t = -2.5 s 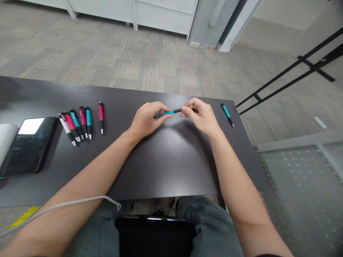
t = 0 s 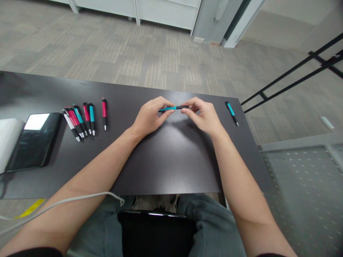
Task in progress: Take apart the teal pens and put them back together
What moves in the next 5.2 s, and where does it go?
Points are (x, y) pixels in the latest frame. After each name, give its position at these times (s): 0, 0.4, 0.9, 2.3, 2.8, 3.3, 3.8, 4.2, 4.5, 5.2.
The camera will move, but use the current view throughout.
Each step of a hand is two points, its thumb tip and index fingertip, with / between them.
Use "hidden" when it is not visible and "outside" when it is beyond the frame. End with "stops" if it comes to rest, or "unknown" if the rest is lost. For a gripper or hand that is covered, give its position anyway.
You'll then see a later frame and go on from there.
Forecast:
teal pen with black grip: (174, 108) (175, 108) (175, 107) (163, 99) (167, 102) (168, 103) (169, 104) stops
silver pen tip: (190, 106) (190, 106) (191, 107) (183, 99) (184, 101) (184, 102) (183, 104) hidden hidden hidden
left hand: (173, 111)/(172, 109) (172, 109)/(172, 110) (172, 108)/(171, 110) (165, 99)/(166, 100) (168, 103)/(170, 102) (169, 104)/(172, 103) (170, 106)/(172, 104) stops
right hand: (176, 111)/(181, 108) (178, 109)/(184, 114) (179, 111)/(181, 106) (178, 99)/(180, 99) (179, 101)/(182, 99) (177, 101)/(182, 105) (176, 103)/(184, 108) (179, 101)/(188, 111) (177, 101)/(187, 109) (177, 98)/(188, 109)

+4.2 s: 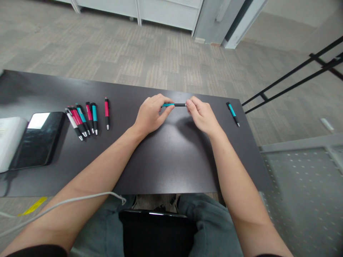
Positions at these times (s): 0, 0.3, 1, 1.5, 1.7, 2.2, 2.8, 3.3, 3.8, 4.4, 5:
teal pen with black grip: (172, 105) (174, 105) (172, 105) (173, 105) (174, 105) (178, 100) (223, 86) (226, 113) (228, 112) (228, 111) (230, 115)
silver pen tip: hidden hidden hidden hidden (189, 104) (196, 98) hidden hidden hidden hidden (236, 127)
left hand: (172, 106)/(172, 105) (171, 106)/(175, 106) (171, 107)/(173, 107) (172, 106)/(173, 105) (172, 107)/(173, 106) (173, 109)/(170, 92) (167, 106)/(166, 97) (170, 109)/(168, 109) (171, 110)/(170, 112) (170, 127)/(169, 125) (169, 144)/(169, 145)
right hand: (181, 101)/(189, 111) (179, 101)/(189, 109) (180, 99)/(189, 109) (182, 98)/(183, 106) (176, 104)/(180, 105) (182, 98)/(188, 99) (229, 92)/(234, 99) (229, 119)/(233, 126) (232, 120)/(235, 126) (228, 117)/(229, 125) (106, 108)/(105, 101)

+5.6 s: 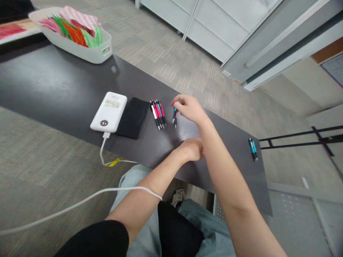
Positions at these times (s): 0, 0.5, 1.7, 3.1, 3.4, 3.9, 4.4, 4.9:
teal pen with black grip: (175, 114) (233, 134) (218, 139) (212, 135) (215, 135) (217, 134) (214, 135) (214, 135)
silver pen tip: (207, 124) (239, 122) hidden hidden hidden (196, 131) stops
left hand: (205, 151)/(207, 152) (209, 139)/(206, 137) (208, 134)/(202, 139) (206, 129)/(196, 139) (205, 126)/(195, 136) (194, 132)/(196, 132) stops
right hand: (172, 104)/(171, 105) (228, 133)/(226, 139) (215, 138)/(209, 141) (209, 135)/(205, 133) (213, 135)/(207, 134) (214, 134)/(209, 133) (211, 136)/(207, 135) (210, 136)/(208, 134)

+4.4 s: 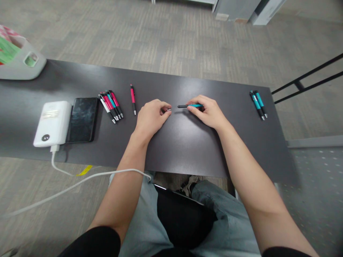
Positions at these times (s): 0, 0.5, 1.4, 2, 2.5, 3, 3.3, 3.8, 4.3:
teal pen with black grip: (191, 106) (191, 106) (184, 103) (186, 104) (184, 104) (186, 106) stops
left hand: (168, 112)/(172, 110) (170, 114)/(172, 108) (190, 91)/(184, 97) (189, 89)/(180, 97) (190, 90)/(177, 102) (188, 91)/(176, 103) (190, 92)/(176, 104) (190, 93)/(176, 105) (182, 87)/(173, 98)
right hand: (186, 108)/(186, 108) (185, 108)/(186, 107) (185, 106)/(181, 114) (179, 109)/(181, 105) (180, 108)/(182, 109) (179, 109)/(179, 106) (176, 110)/(179, 106) (181, 107)/(180, 109) (181, 106)/(181, 107)

